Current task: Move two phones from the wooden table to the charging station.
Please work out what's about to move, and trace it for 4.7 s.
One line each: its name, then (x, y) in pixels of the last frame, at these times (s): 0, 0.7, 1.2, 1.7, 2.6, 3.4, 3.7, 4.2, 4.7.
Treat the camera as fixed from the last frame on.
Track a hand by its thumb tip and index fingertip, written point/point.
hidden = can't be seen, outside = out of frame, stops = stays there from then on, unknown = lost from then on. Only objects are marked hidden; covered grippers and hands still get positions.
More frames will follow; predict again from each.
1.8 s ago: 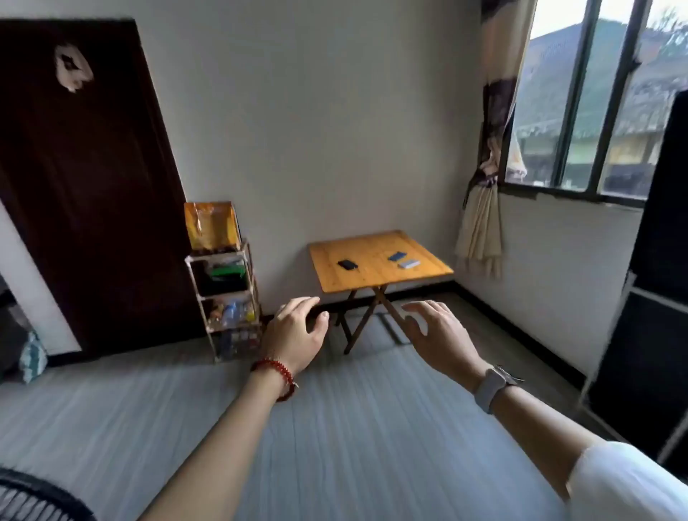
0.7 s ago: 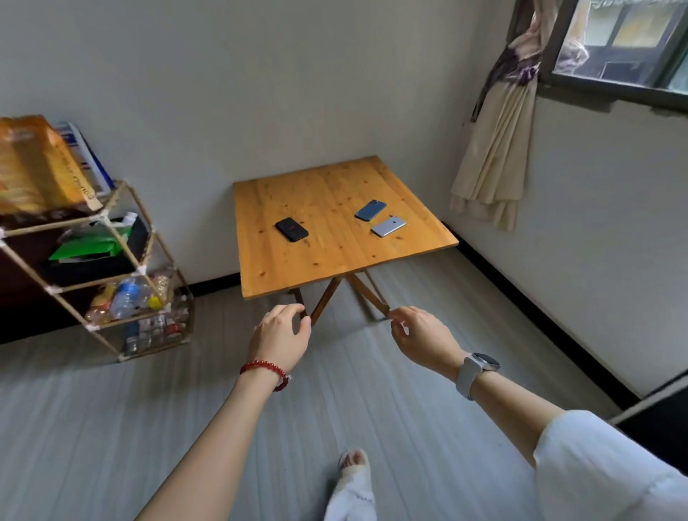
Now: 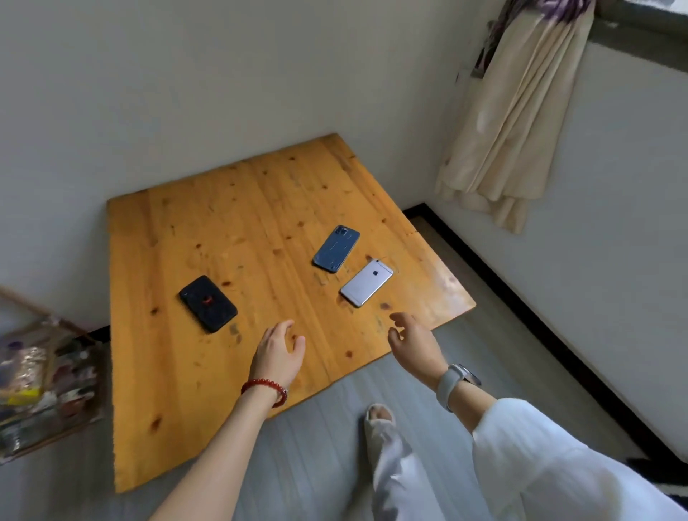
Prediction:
blue iPhone: (335, 248) (340, 241) (345, 250) (391, 268) hidden hidden hidden hidden hidden
silver iPhone: (367, 283) (363, 285) (361, 281) (438, 308) hidden hidden hidden hidden hidden
left hand: (300, 334)/(293, 321) (342, 265)/(313, 248) (340, 266)/(327, 257) (382, 283)/(379, 275) outside unknown
right hand: (392, 326)/(390, 314) (359, 290)/(383, 260) (364, 278)/(382, 266) (448, 311)/(450, 306) unknown

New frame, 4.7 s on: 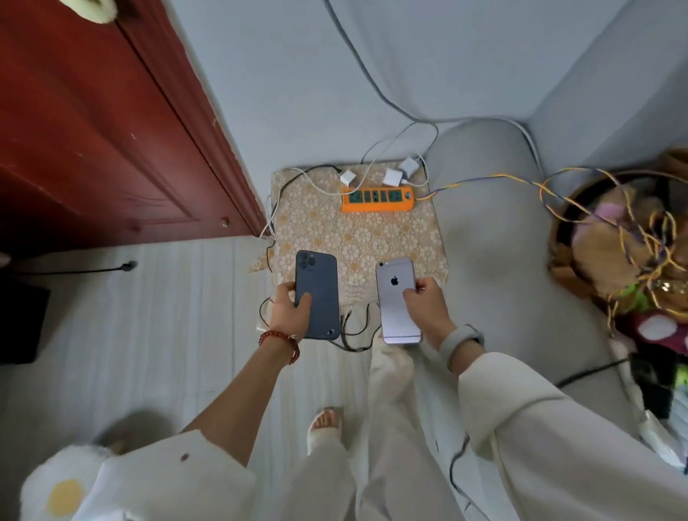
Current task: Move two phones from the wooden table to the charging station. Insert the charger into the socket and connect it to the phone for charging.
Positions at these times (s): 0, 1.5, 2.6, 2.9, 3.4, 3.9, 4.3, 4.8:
blue iPhone: (317, 294) (344, 238) stops
silver iPhone: (398, 301) (379, 239) stops
white charger plug: (392, 177) (392, 177) (402, 219) (400, 203) (442, 167) (409, 184) (397, 191) (395, 192)
white charging cable: hidden (413, 180) (389, 192) (370, 181) (390, 175) (357, 203) (356, 225) (356, 229)
left hand: (306, 291)/(296, 285) (370, 184)/(363, 171) (396, 200)/(401, 199) (392, 191)/(392, 189) (368, 183)/(365, 188) (331, 205)/(330, 209) (320, 234)/(325, 230) (323, 236)/(326, 232)
right hand: (407, 288)/(406, 285) (425, 173)/(429, 167) (418, 163)/(412, 168) (394, 203)/(401, 193) (439, 170)/(446, 156) (405, 190)/(407, 175) (401, 197)/(397, 183) (393, 195)/(393, 182)

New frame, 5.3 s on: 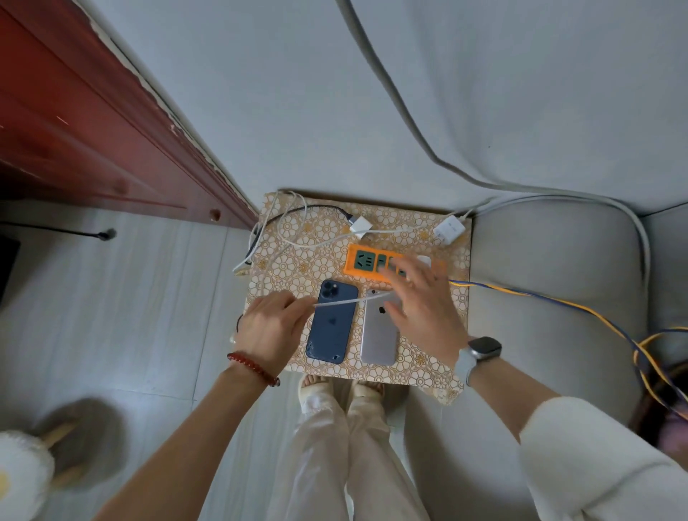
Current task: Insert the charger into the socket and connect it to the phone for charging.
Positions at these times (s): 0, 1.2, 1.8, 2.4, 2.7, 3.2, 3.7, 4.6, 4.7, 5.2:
white charging cable: (339, 302) (293, 261) (273, 308) (155, 381) (170, 379) (261, 342) (238, 434) (320, 322) (339, 316) (360, 404)
left hand: (305, 310)/(307, 308) (241, 299)/(252, 311) (191, 286)/(217, 247) (138, 330)/(151, 357) (76, 335)/(101, 342) (243, 401)/(259, 420) (156, 370)/(168, 365) (215, 352)/(236, 351) (217, 357)/(232, 356) (350, 407)/(362, 388)
right hand: (387, 300)/(383, 270) (377, 265)/(368, 240) (264, 307)/(258, 315) (263, 394)/(217, 354) (271, 387)/(262, 401) (297, 276)/(275, 272) (319, 415)/(338, 434) (441, 396)/(433, 419) (462, 400)/(452, 407) (392, 407)/(382, 397)

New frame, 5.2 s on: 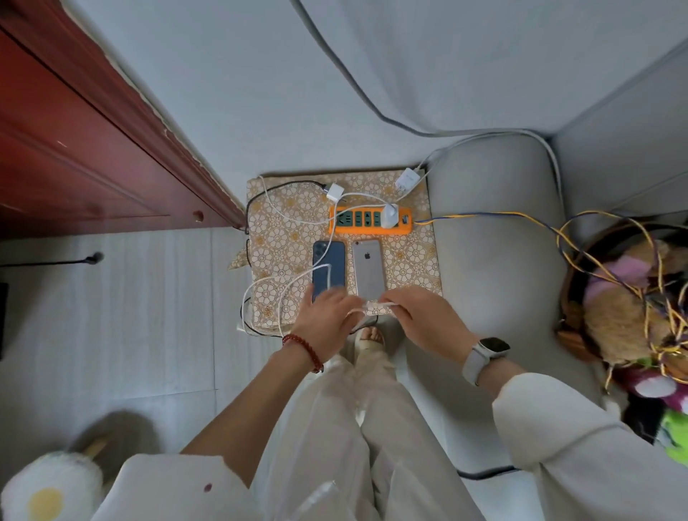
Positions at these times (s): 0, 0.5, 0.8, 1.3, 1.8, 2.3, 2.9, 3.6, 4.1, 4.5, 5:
silver iPhone: (369, 269) (369, 269) (369, 269) (375, 268) (379, 256) (382, 256) (396, 267) (427, 261) (418, 261) stops
white charging cable: (365, 308) (387, 319) (385, 311) (392, 308) (411, 320) (412, 320) (418, 326) (418, 326) (312, 261) (308, 275) (332, 318)
left hand: (358, 312)/(365, 299) (362, 329)/(364, 336) (355, 288)/(354, 293) (367, 270)/(363, 268) (372, 260)/(373, 258) (377, 261)/(376, 258) (389, 274)/(386, 273) (416, 277)/(406, 265) (311, 281)/(301, 261) (295, 297)/(298, 293) (330, 343)/(332, 337)
right hand: (388, 299)/(380, 299) (418, 265)/(415, 263) (406, 266)/(394, 271) (396, 268)/(386, 271) (405, 289)/(399, 299) (404, 284)/(397, 298) (430, 280)/(429, 294) (461, 275)/(456, 274) (405, 268)/(396, 257) (341, 271)/(317, 253) (365, 307)/(355, 313)

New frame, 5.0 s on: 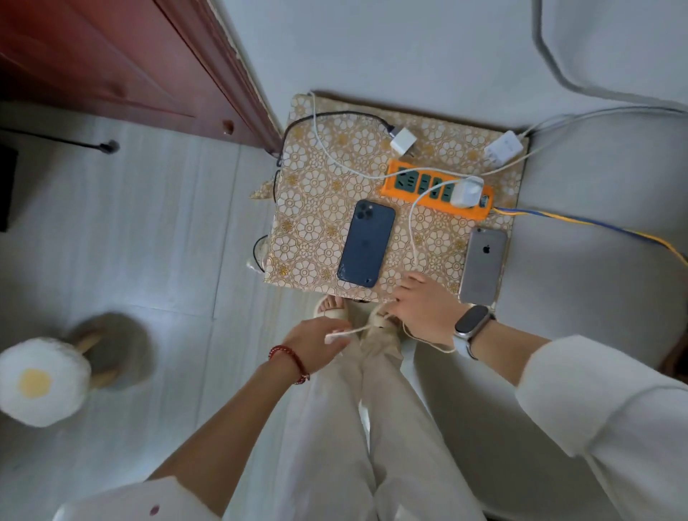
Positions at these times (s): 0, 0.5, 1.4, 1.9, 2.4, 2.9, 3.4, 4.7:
white charger plug: (503, 148) (503, 148) (423, 172) (334, 195) (347, 223) (449, 176) (445, 188) (441, 189)
white charging cable: (365, 325) (457, 261) stops
white charging cable: (365, 176) (365, 176) (414, 185) (310, 273) (320, 221) (359, 171) (365, 169) (356, 154)
left hand: (347, 334)/(351, 324) (401, 222)/(399, 211) (429, 159)/(427, 166) (313, 200)/(319, 196) (305, 216)/(312, 210) (328, 167)/(334, 169) (336, 169)/(342, 170) (327, 147)/(334, 151)
right hand: (402, 303)/(386, 304) (516, 221)/(502, 208) (457, 201)/(441, 198) (375, 254)/(357, 236) (341, 228)/(339, 212) (442, 170)/(446, 158) (445, 175)/(453, 171) (438, 189)/(450, 165)

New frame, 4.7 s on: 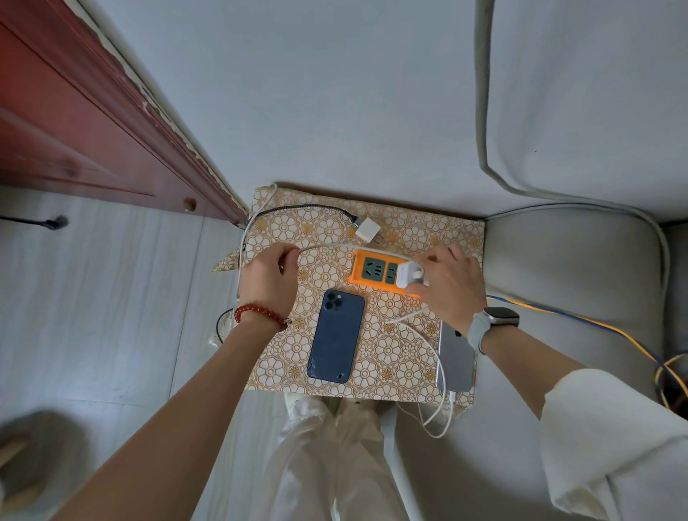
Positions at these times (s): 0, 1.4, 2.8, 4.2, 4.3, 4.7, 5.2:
white charging cable: (323, 246) (177, 365) (243, 485) (326, 322) (324, 332) (424, 352) (410, 350)
left hand: (291, 248)/(299, 250) (155, 307)/(178, 310) (216, 426)/(237, 435) (279, 327)/(287, 317) (281, 329)/(288, 320) (351, 350)/(311, 324) (360, 346)/(311, 325)
right hand: (406, 281)/(416, 255) (313, 354)/(293, 303) (305, 414)/(281, 433) (313, 372)/(310, 365) (338, 367)/(337, 374) (454, 401)/(453, 405) (437, 382)/(433, 390)

